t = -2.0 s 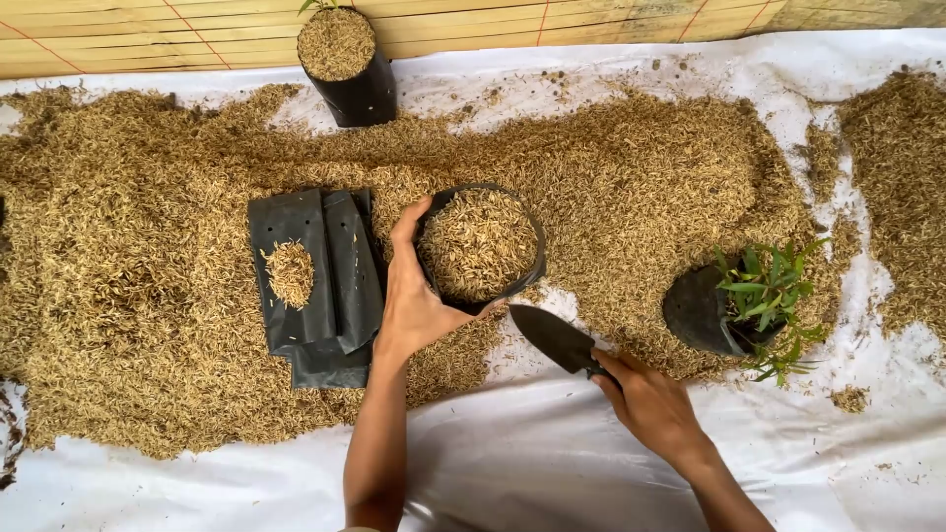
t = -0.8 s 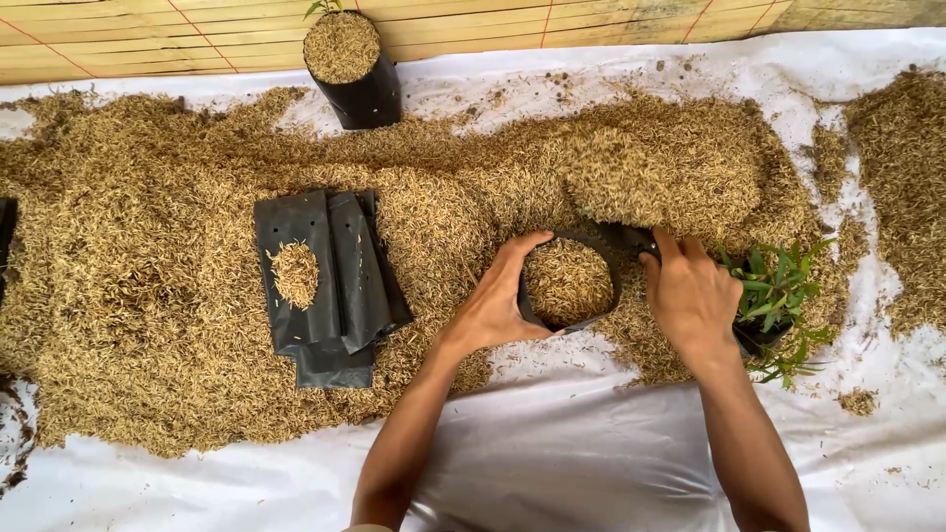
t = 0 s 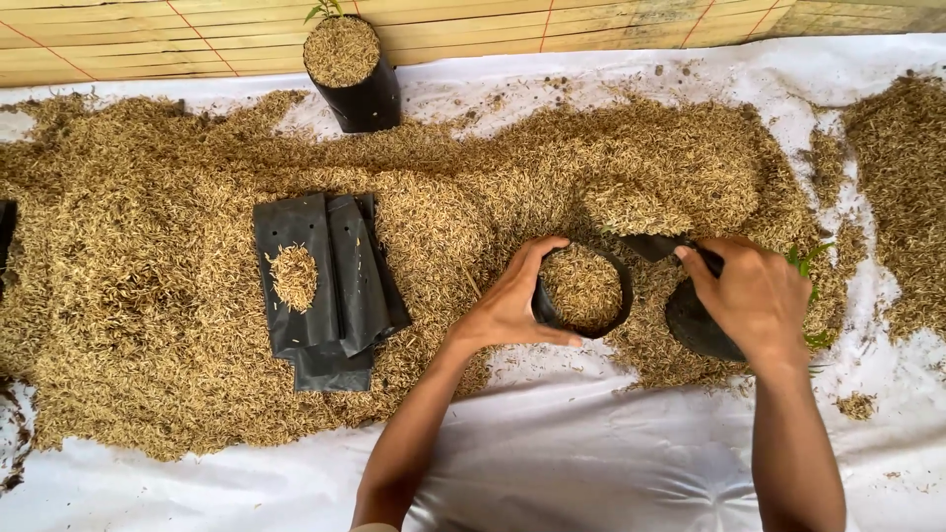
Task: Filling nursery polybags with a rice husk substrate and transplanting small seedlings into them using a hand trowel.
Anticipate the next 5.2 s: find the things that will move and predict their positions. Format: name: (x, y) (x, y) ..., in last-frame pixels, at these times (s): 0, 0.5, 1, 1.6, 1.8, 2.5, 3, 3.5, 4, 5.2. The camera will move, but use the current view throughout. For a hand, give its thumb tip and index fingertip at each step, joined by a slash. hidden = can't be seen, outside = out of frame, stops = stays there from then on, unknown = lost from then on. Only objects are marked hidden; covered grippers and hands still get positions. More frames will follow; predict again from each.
black hand trowel: (658, 245) (666, 303) (657, 310) (758, 234) (684, 207) (652, 185) (662, 236) (677, 250) (648, 185) (658, 221)
left hand: (581, 347)/(568, 238) (537, 252)/(551, 241) (535, 250)/(545, 240) (540, 253)/(551, 244) (542, 254)/(553, 245) (547, 268)/(550, 253) (542, 330)/(545, 327) (540, 319)/(551, 270) (544, 294)/(551, 276) (535, 276)/(534, 274)
right hand: (696, 252)/(707, 248) (702, 309)/(713, 301) (700, 321)/(715, 306) (808, 246)/(831, 247) (726, 213)/(738, 203) (677, 187)/(690, 181) (700, 234)/(707, 211) (726, 242)/(739, 220) (676, 180)/(693, 170) (696, 216)/(701, 208)

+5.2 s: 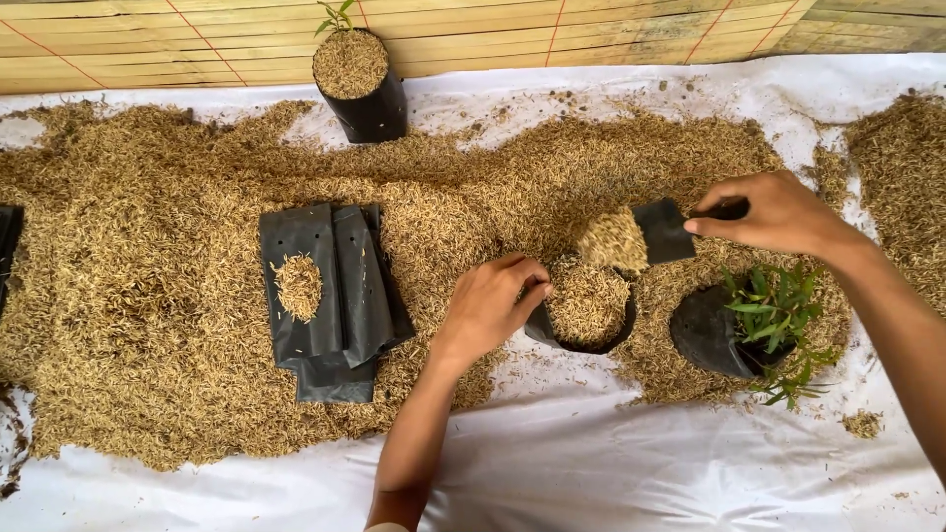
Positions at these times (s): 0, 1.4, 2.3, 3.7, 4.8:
black hand trowel: (662, 232) (756, 233) (686, 303) (680, 324) (719, 329)
left hand: (540, 286)/(539, 283) (548, 272)/(551, 250) (550, 270)/(555, 263) (548, 268)/(551, 264) (531, 266)/(540, 262)
right hand: (700, 228)/(705, 219) (702, 250)/(715, 232) (649, 306)/(647, 286) (654, 305)/(639, 306) (685, 311)/(684, 297)

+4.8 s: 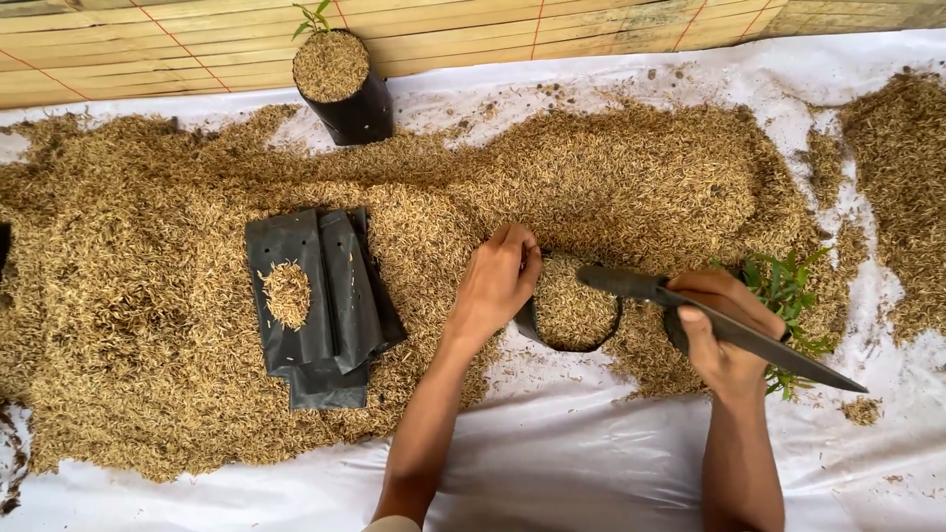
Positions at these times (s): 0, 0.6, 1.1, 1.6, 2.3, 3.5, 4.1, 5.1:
black hand trowel: (709, 319) (723, 288) (726, 297) (694, 307) (666, 343) (658, 307) (694, 301) (723, 210)
left hand: (521, 262)/(530, 257) (536, 266)/(533, 236) (591, 338)/(522, 268) (590, 337)/(523, 266) (593, 341)/(527, 257) (596, 341)/(527, 253) (532, 281)/(560, 211) (526, 253)/(575, 240)
right hand: (675, 303)/(674, 288) (696, 274)/(696, 270) (701, 280)/(704, 261) (673, 287)/(664, 288) (640, 328)/(626, 342) (628, 293)/(618, 289) (672, 294)/(666, 287) (711, 257)/(721, 240)

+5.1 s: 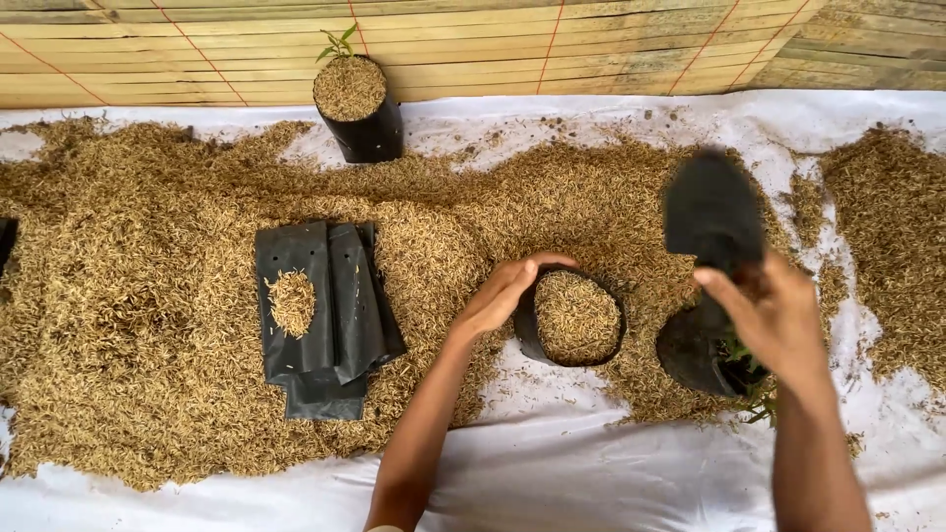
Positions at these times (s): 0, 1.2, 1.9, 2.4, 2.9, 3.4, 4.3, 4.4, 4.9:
black hand trowel: (714, 236) (589, 218) (584, 218) (651, 293) (675, 307) (617, 225) (617, 232) (629, 246) (640, 260)
left hand: (530, 268)/(575, 259) (520, 258)/(528, 281) (535, 270)/(527, 271) (533, 266)/(533, 262) (547, 280)/(544, 263) (519, 263)/(524, 249) (517, 256)/(525, 247) (517, 257)/(523, 248) (527, 263)/(530, 256)
right hand: (702, 280)/(712, 264) (608, 217)/(617, 208) (611, 216)/(619, 211) (680, 285)/(693, 285) (715, 292)/(717, 281) (634, 224)/(645, 222) (641, 235)/(647, 225) (659, 247)/(664, 234) (680, 247)/(679, 236)

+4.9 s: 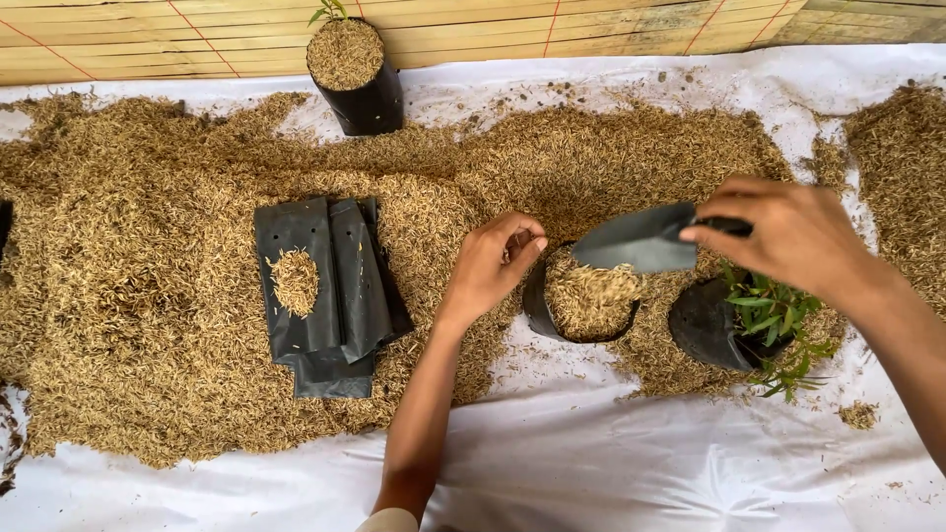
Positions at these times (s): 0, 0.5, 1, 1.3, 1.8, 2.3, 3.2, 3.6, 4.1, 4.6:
black hand trowel: (658, 239) (621, 210) (610, 214) (645, 212) (678, 273) (660, 299) (726, 280) (719, 308) (740, 305) (730, 320)
left hand: (538, 243)/(541, 236) (531, 235)/(537, 230) (529, 234)/(536, 228) (523, 237)/(532, 226) (567, 253)/(565, 241) (557, 245)/(576, 230) (550, 240)/(598, 241) (551, 244)/(599, 247) (559, 253)/(599, 247) (559, 238)/(601, 238)
right hand: (701, 226)/(700, 214) (645, 207)/(654, 201) (630, 214)/(638, 207) (683, 216)/(688, 206) (716, 272)/(744, 247) (702, 301)/(715, 291) (667, 287)/(693, 261) (674, 313)/(680, 296) (690, 302)/(699, 277) (678, 304)/(671, 297)

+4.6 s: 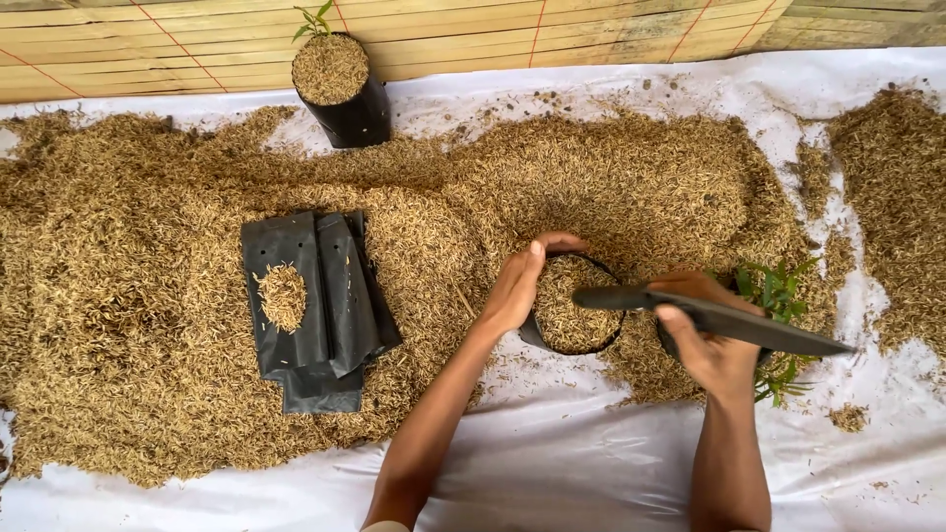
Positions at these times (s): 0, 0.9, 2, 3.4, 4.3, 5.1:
black hand trowel: (709, 315) (659, 313) (700, 326) (704, 271) (628, 296) (628, 296)
small green seedling: hidden hidden hidden hidden (766, 372) (724, 362)
left hand: (540, 238)/(582, 238) (530, 236)/(577, 235) (529, 242)/(582, 244) (556, 256)/(574, 252) (576, 278)/(567, 295) (584, 284)/(555, 304)
right hand: (658, 301)/(651, 294) (628, 296)/(620, 290) (652, 319)/(642, 311) (696, 283)/(717, 281) (754, 370)/(759, 340) (724, 370)/(726, 338)

